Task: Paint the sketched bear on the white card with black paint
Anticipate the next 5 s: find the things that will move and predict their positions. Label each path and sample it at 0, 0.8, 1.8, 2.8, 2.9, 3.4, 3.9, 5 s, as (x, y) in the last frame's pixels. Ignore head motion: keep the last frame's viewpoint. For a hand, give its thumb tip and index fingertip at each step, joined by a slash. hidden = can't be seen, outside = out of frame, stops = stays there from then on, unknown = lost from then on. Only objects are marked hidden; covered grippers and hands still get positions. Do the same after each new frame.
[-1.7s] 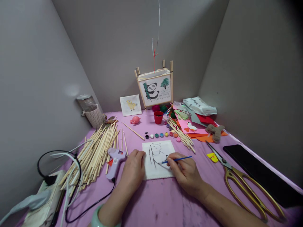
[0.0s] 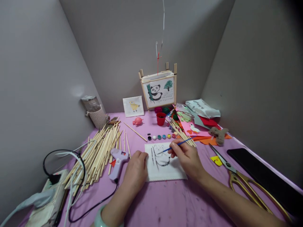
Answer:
thin blue paintbrush: (175, 146) (175, 155) (175, 157) (176, 157) (176, 157) (180, 155) (184, 151) (157, 133)
right hand: (172, 143)/(170, 146) (170, 155)/(169, 162) (170, 156)/(168, 162) (172, 157)/(171, 164) (172, 157)/(172, 165) (176, 154)/(177, 163) (180, 150)/(179, 158) (156, 133)/(154, 135)

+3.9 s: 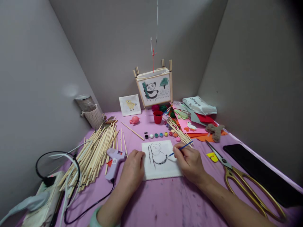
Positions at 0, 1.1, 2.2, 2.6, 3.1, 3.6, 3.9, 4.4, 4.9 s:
thin blue paintbrush: (179, 149) (154, 132) (174, 156) (173, 156) (172, 157) (172, 158) (173, 158) (177, 156) (180, 152)
right hand: (175, 149)/(175, 156) (152, 132)/(150, 134) (168, 156)/(167, 161) (168, 157)/(167, 162) (167, 157)/(166, 162) (168, 158)/(167, 163) (168, 158)/(166, 163) (172, 156)/(170, 161) (176, 151)/(175, 156)

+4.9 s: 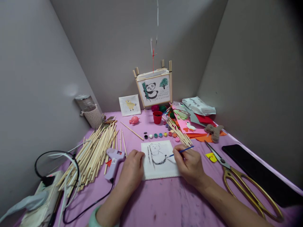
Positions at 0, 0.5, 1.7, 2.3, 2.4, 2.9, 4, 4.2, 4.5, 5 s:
thin blue paintbrush: (179, 152) (177, 154) (176, 156) (171, 158) (170, 157) (166, 142) (173, 149) (174, 157) stops
right hand: (176, 151)/(174, 156) (174, 153)/(172, 158) (171, 156)/(170, 162) (166, 158)/(164, 162) (166, 158)/(164, 163) (163, 141)/(160, 143) (167, 148)/(166, 153) (169, 157)/(167, 162) stops

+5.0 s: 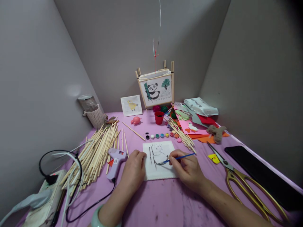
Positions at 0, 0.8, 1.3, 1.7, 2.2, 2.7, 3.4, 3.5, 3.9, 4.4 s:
thin blue paintbrush: (177, 158) (176, 159) (176, 159) (173, 159) (174, 160) (178, 157) (181, 156) (179, 158) (183, 154) (182, 155)
right hand: (171, 159)/(170, 164) (171, 159)/(170, 163) (171, 159)/(169, 164) (168, 159)/(166, 163) (169, 159)/(167, 165) (173, 157)/(172, 162) (175, 156)/(175, 161) (174, 157)/(173, 162) (177, 154)/(176, 160) (177, 154)/(176, 159)

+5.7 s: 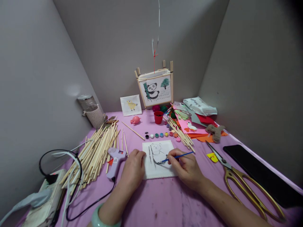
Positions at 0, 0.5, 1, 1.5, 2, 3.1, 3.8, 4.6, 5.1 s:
thin blue paintbrush: (176, 156) (177, 157) (180, 155) (159, 133) (164, 133) (178, 155) (174, 159) (176, 158) (173, 158)
right hand: (171, 156)/(169, 163) (172, 156)/(171, 162) (174, 155)/(173, 161) (156, 133)/(154, 136) (160, 133)/(159, 137) (173, 155)/(172, 163) (170, 158)/(169, 164) (171, 158)/(169, 163) (168, 159)/(165, 162)

